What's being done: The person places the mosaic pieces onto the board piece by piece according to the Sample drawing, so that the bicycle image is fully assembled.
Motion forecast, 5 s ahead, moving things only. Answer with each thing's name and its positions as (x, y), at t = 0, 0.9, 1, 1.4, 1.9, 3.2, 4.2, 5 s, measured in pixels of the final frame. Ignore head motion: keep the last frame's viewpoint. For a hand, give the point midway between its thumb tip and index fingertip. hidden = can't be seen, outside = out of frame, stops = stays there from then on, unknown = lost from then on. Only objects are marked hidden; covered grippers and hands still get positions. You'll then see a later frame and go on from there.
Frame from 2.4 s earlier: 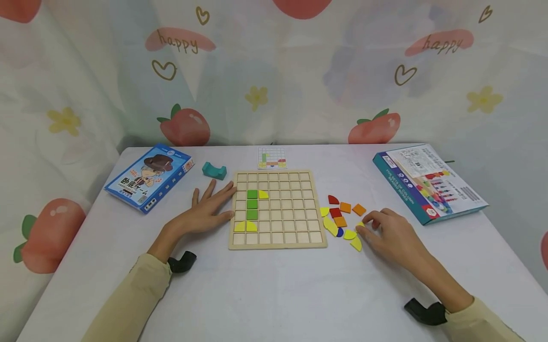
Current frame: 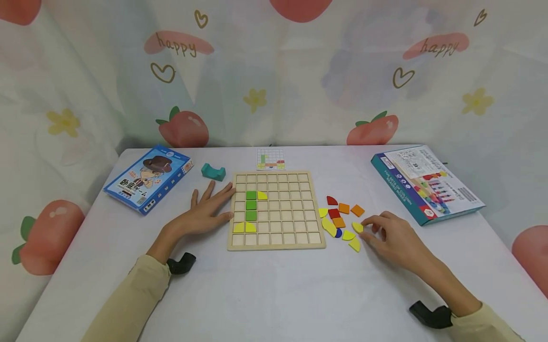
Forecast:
yellow quarter-circle tile: (357, 227) (332, 225) (328, 224) (311, 228) (288, 231) (241, 238) stops
right hand: (369, 232) (345, 229) (341, 229) (323, 231) (301, 235) (255, 242) stops

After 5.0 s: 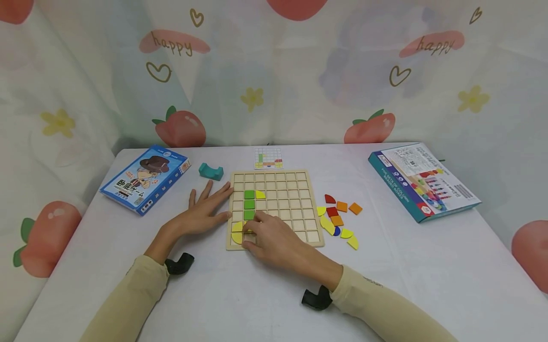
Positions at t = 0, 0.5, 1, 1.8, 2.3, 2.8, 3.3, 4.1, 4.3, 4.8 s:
yellow quarter-circle tile: (346, 234) (346, 234) (346, 234) (346, 234) (347, 233) (346, 233) (347, 234) (344, 232) (339, 231) (322, 230)
right hand: (252, 239) (271, 236) (302, 234) (339, 236) (352, 237) (351, 238) (351, 238) (349, 236) (344, 234) (328, 234)

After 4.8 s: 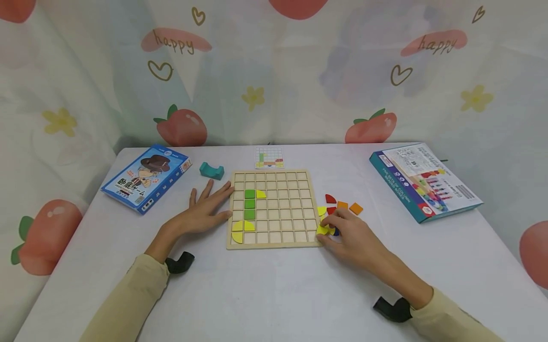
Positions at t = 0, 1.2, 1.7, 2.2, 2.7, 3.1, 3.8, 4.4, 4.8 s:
yellow quarter-circle tile: (322, 230) (270, 230) (254, 234) (248, 235) stops
right hand: (328, 234) (277, 234) (260, 237) (255, 238) (255, 239) (255, 239) (261, 238) (295, 237) (321, 226)

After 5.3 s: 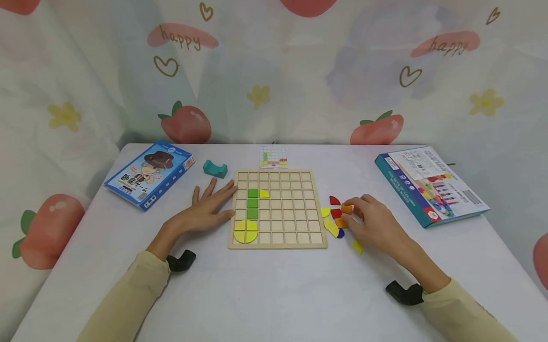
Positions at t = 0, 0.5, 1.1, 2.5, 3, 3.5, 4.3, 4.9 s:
orange square tile: (347, 208) (346, 208) (346, 208) (327, 208) (311, 212) (300, 215) (283, 220) (268, 224)
right hand: (352, 213) (356, 212) (358, 213) (339, 212) (325, 215) (314, 218) (295, 223) (280, 227)

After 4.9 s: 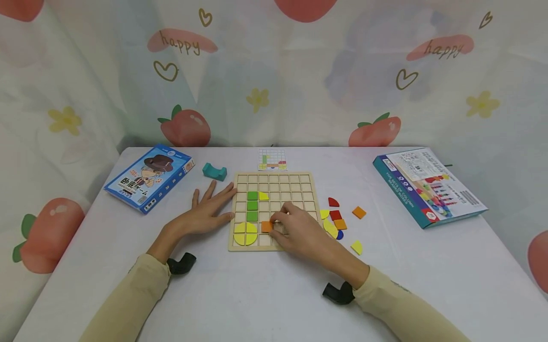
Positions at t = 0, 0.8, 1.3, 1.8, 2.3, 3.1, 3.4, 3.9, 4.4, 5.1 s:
right hand: (280, 229) (276, 229) (277, 229) (289, 222) (320, 215) (358, 211) (364, 213) (369, 218) stops

